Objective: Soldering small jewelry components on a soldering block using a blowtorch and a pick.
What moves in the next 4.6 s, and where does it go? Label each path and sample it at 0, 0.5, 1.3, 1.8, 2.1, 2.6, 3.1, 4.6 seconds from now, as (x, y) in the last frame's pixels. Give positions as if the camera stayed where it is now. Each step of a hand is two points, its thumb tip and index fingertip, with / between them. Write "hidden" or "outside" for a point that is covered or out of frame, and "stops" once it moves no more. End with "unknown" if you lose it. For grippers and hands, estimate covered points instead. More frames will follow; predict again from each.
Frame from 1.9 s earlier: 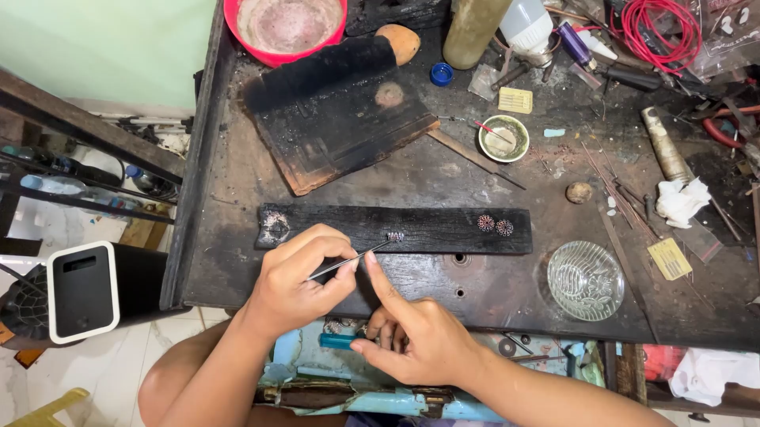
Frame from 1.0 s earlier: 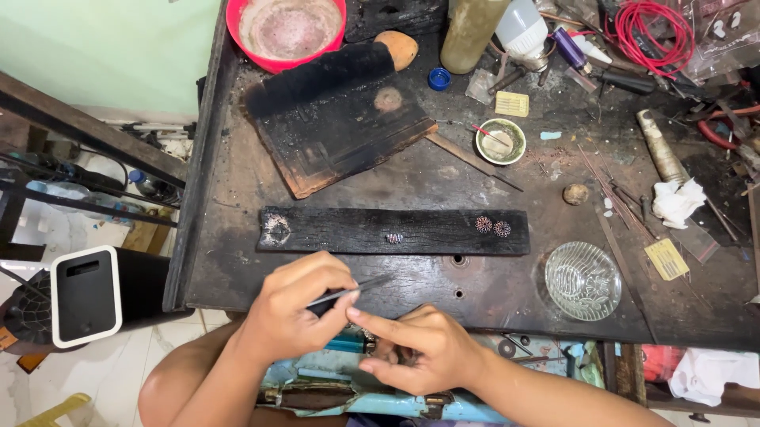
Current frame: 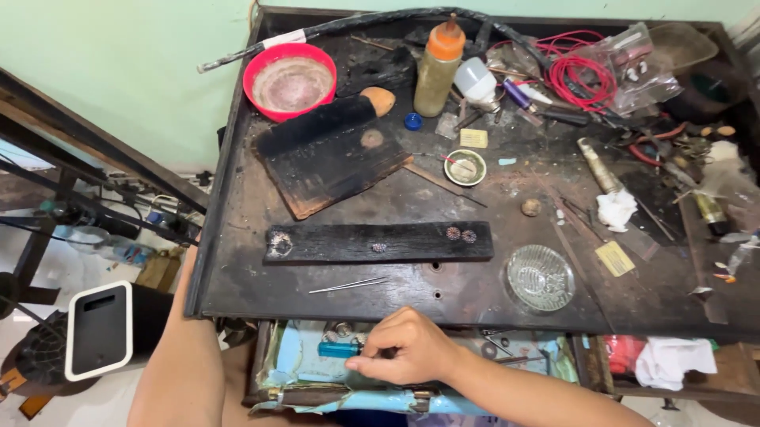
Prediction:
metal tweezers: (349, 285) (349, 285) (349, 285) (349, 285) (349, 285) (349, 285) (349, 285) (428, 298)
gas blowtorch with bent neck: hidden (59, 297) (409, 333) (432, 349) (429, 351) (410, 358) (360, 344) (350, 348)
teal lighter: (340, 350) (340, 350) (349, 350) (365, 341) (397, 316) (395, 327) (331, 364) (331, 364)
left hand: (177, 214)/(183, 208) (94, 326)/(116, 333) (352, 372)/(342, 351) (377, 354)/(375, 331) (383, 297)/(416, 315) (387, 311)/(402, 348) (358, 406)/(356, 387) (345, 401)/(342, 387)
right hand: (348, 362)/(368, 369) outside/(303, 391) (415, 394)/(406, 356) (426, 416)/(443, 360) (424, 421)/(437, 366) outside/(416, 367) (359, 426)/(369, 357) (422, 330)/(418, 307)

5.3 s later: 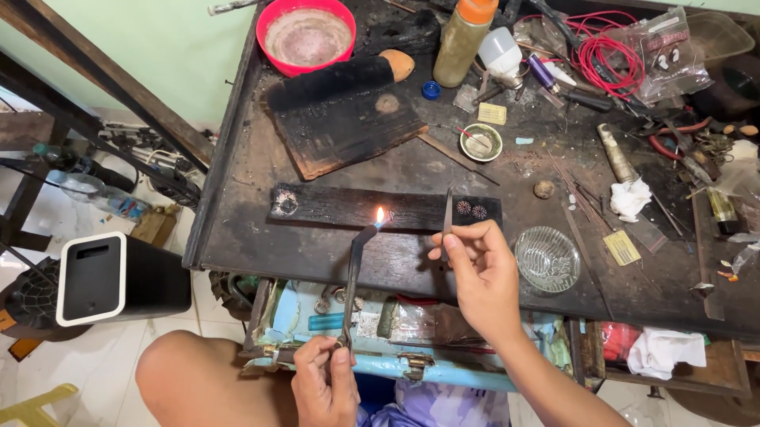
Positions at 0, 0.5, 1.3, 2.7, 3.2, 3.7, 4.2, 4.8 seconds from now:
metal tweezers: (448, 223) (432, 229) (416, 241) (421, 245) stops
right hand: (449, 239)/(451, 240) (434, 246)/(437, 240) (430, 257)/(431, 258) stops

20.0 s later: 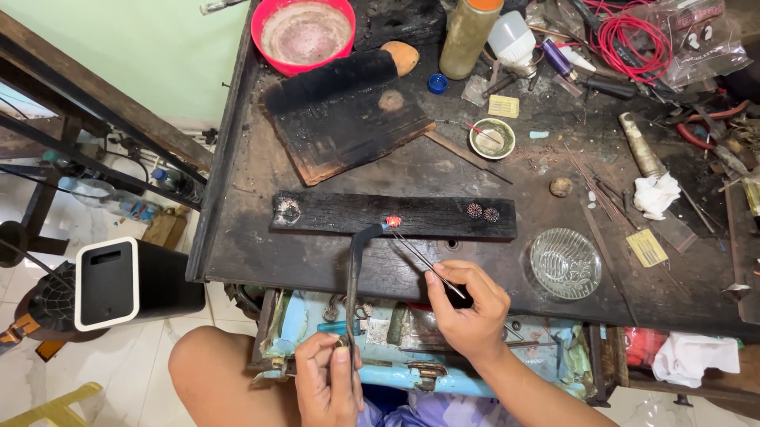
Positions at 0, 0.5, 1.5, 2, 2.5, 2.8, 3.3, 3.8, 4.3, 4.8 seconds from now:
metal tweezers: (427, 263) (428, 264) (425, 266) (397, 282) (342, 209) (354, 212) (360, 213) stops
gas blowtorch with bent neck: (350, 313) (102, 311) hidden hidden hidden hidden hidden hidden hidden hidden
left hand: (338, 352)/(340, 340) (82, 326)/(86, 318) (93, 177)/(82, 169) (411, 302)/(391, 319) (304, 214)/(319, 210) (326, 210)/(340, 210) (331, 212)/(346, 212) stops
right hand: (432, 274)/(439, 277) (432, 274)/(439, 275) (426, 278)/(438, 288) (409, 305)/(424, 322) (377, 319)/(384, 317) stops

